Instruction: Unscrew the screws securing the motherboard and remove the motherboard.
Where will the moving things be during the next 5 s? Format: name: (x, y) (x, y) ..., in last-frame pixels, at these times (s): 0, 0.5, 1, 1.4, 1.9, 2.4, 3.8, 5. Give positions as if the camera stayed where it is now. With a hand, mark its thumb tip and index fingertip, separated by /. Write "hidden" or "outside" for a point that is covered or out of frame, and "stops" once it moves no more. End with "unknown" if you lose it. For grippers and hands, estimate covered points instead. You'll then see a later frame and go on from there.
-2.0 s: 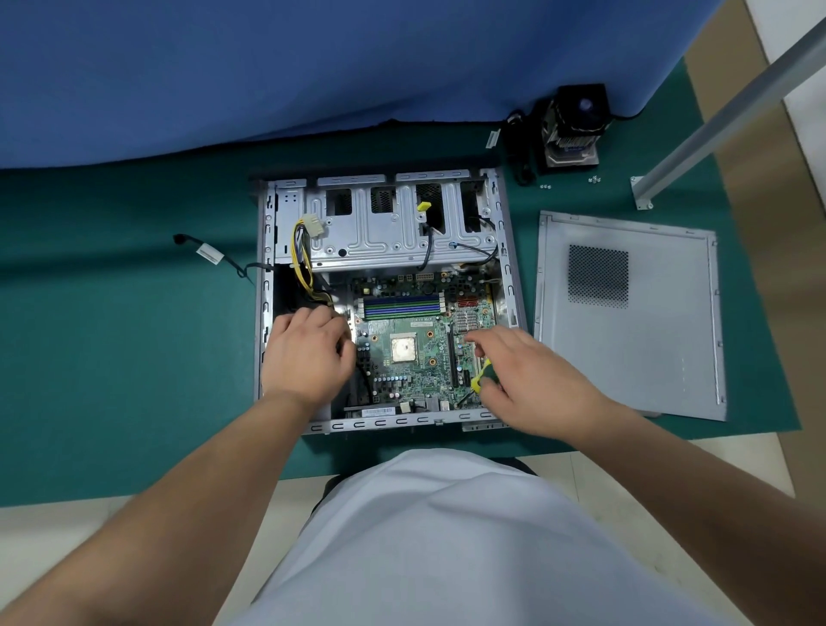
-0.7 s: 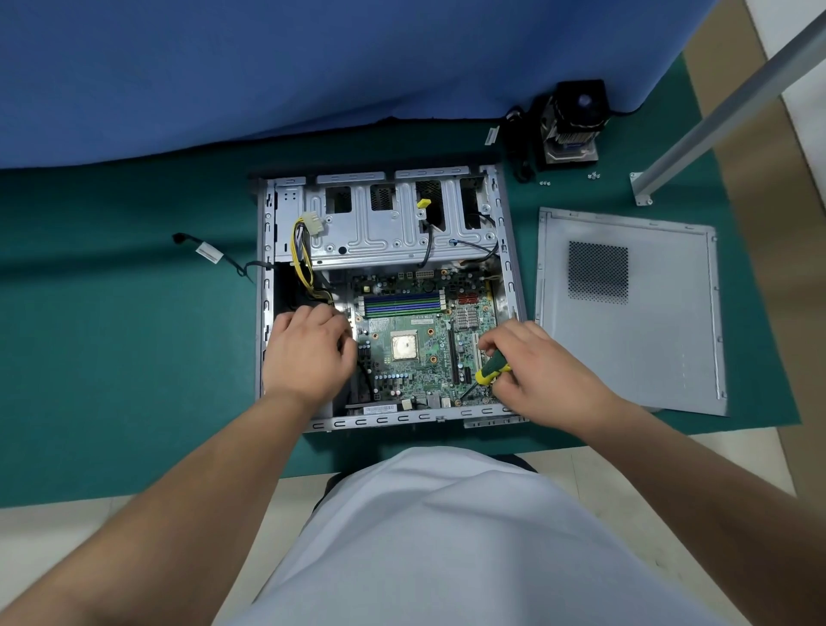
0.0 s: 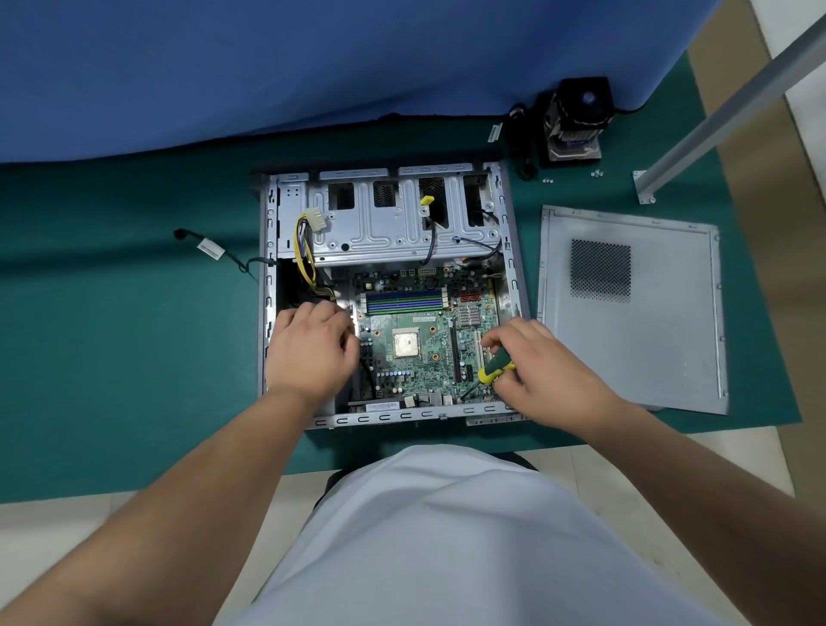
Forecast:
green and yellow screwdriver: (490, 369) (491, 370) (493, 369) (510, 343) (526, 308) (544, 271) (589, 184) (590, 156)
small silver screw: hidden hidden (459, 401) (460, 377) (449, 338) (451, 314) hidden (569, 155)
left hand: (346, 331)/(342, 337) (346, 331)/(342, 337) (345, 331)/(343, 336) (384, 327)/(390, 317) (445, 342)/(450, 339) (452, 317)/(463, 315) (475, 173)/(485, 162) (460, 167)/(454, 142)
right hand: (505, 370)/(484, 342) (505, 370)/(483, 342) (508, 370)/(486, 340) (523, 342)/(510, 312) (547, 298)/(546, 274) (538, 244)/(532, 253) (569, 182)/(573, 200) (570, 147)/(575, 153)

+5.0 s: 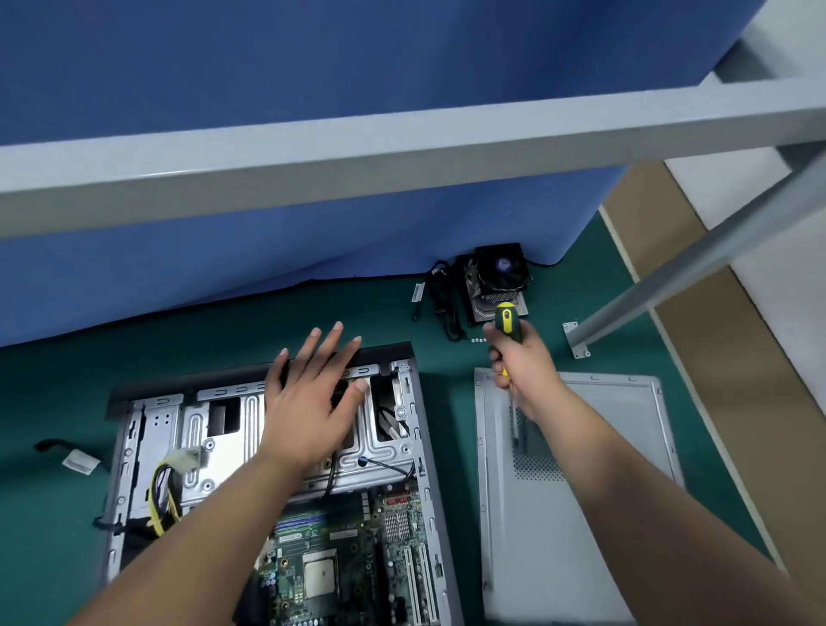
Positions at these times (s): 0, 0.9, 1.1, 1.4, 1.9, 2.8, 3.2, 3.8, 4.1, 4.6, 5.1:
green and yellow screwdriver: (508, 338) (402, 561) (414, 605) outside outside outside outside outside outside outside outside
small silver screw: (485, 341) (477, 363) stops
left hand: (360, 378)/(357, 339) (335, 585)/(345, 552) (245, 568)/(252, 512) (233, 572)/(229, 507) (229, 574)/(227, 507) stops
right hand: (487, 330)/(492, 334) (390, 552)/(410, 525) (400, 609)/(413, 567) outside/(403, 608) outside/(407, 600) outside/(416, 607) outside/(416, 607) outside outside outside outside

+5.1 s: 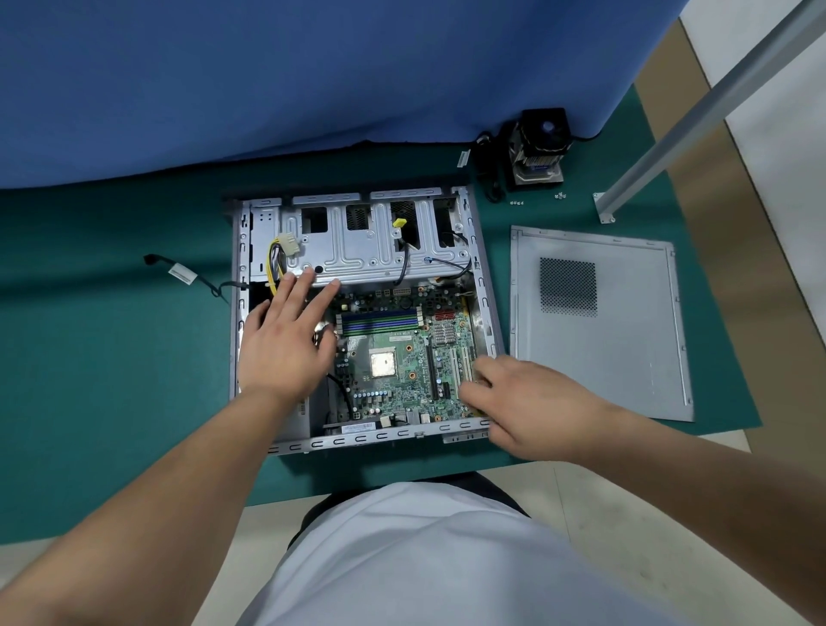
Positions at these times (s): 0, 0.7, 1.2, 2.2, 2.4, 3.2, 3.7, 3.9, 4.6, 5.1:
green and yellow screwdriver: (476, 408) (477, 407) (476, 407) (474, 408) (475, 407) (477, 404) (475, 409) (475, 409) (490, 334) (494, 324)
small silver screw: hidden hidden hidden hidden hidden hidden hidden hidden (407, 350) (401, 327)
left hand: (326, 327)/(327, 281) (325, 328)/(326, 281) (324, 328)/(326, 281) (323, 330)/(326, 280) (323, 330)/(327, 280) (323, 330)/(326, 280) (323, 333)/(326, 281) (323, 332)/(325, 281) (385, 351)/(395, 325) (397, 331)/(408, 326)
right hand: (484, 417)/(474, 399) (480, 416)/(471, 394) (468, 403)/(470, 390) (476, 409)/(466, 398) (470, 399)/(467, 388) (474, 406)/(463, 383) (498, 412)/(478, 410) (499, 409)/(480, 406) (510, 335)/(507, 324) (523, 321)/(522, 310)

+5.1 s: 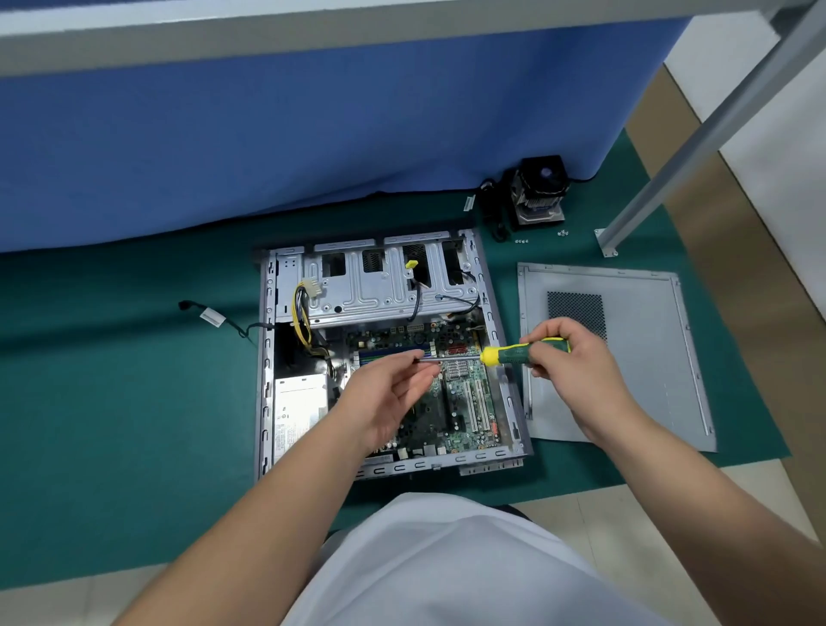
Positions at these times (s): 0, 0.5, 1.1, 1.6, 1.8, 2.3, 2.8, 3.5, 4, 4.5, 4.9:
green and yellow screwdriver: (503, 355) (503, 327) (498, 256) (520, 242) (522, 242) (563, 234) (544, 229) (566, 229) (534, 296) (508, 342) (510, 348)
small silver screw: (416, 360) (412, 350) (456, 276) (469, 259) (475, 260) hidden hidden (530, 241) stops
left hand: (411, 364)/(422, 359) (407, 352)/(414, 343) (463, 270)/(466, 274) (484, 251)/(485, 253) (490, 241)/(489, 249) (465, 228)/(461, 225) (454, 245)/(448, 209) (452, 245)/(449, 207) (384, 322)/(391, 294) (351, 381)/(347, 356) (344, 403)/(339, 391)
right hand: (530, 351)/(528, 341) (506, 305)/(497, 312) (465, 254)/(471, 257) (485, 246)/(481, 249) (488, 248)/(485, 250) (537, 238)/(540, 239) (535, 238)/(539, 244) (546, 222)/(554, 236) (524, 308)/(519, 303) (507, 363)/(497, 355) (514, 371)/(511, 378)

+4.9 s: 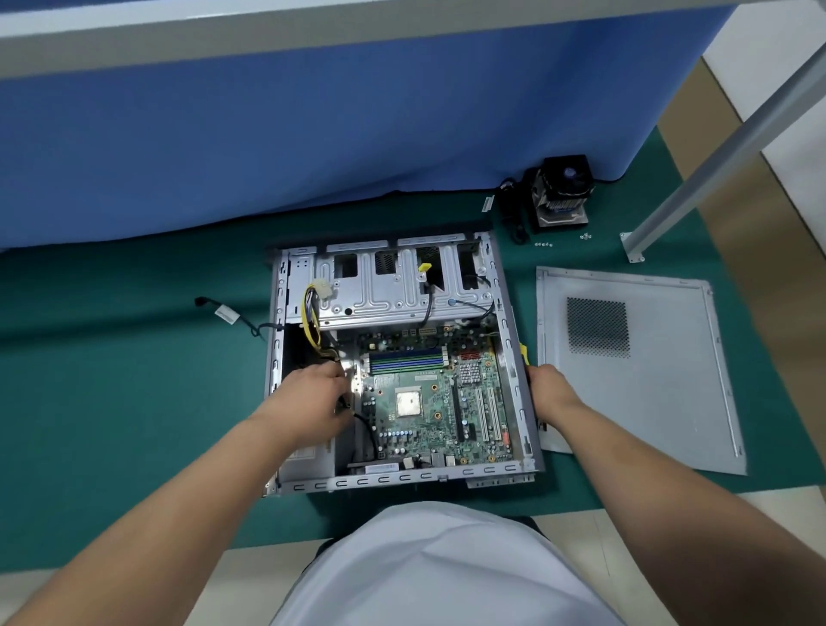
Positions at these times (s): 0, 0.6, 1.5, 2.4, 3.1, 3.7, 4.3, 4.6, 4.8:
green and yellow screwdriver: (525, 356) (521, 297) (419, 346) (375, 339) (367, 341) (355, 345) (357, 342) stops
left hand: (351, 407)/(347, 395) (397, 356)/(402, 311) (342, 357)/(348, 335) (314, 339)/(317, 299) stops
right hand: (529, 381)/(525, 387) (530, 336)/(508, 317) (412, 346)/(429, 316) (374, 345)/(370, 328) (362, 344)/(367, 326) (350, 340)/(368, 329) (352, 337)/(373, 323) (358, 339)/(373, 318) (353, 334)/(370, 322)

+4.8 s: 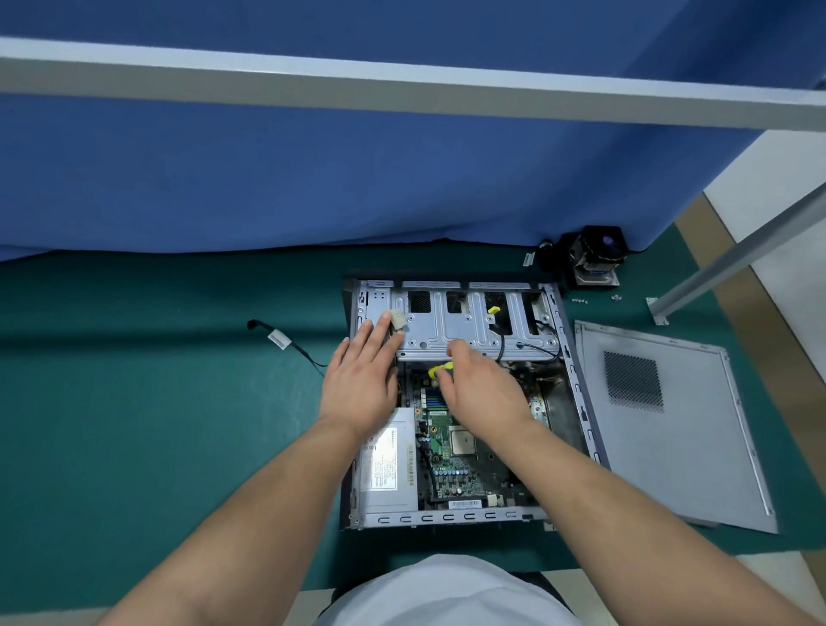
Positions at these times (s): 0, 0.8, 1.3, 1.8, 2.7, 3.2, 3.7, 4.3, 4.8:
right hand: (439, 366)/(453, 356) (443, 372)/(452, 356) (451, 373)/(459, 353) (435, 362)/(454, 357) (446, 376)/(452, 360) (435, 367)/(453, 361) (450, 378)/(457, 364) (451, 380)/(444, 369) (468, 393)/(453, 387)

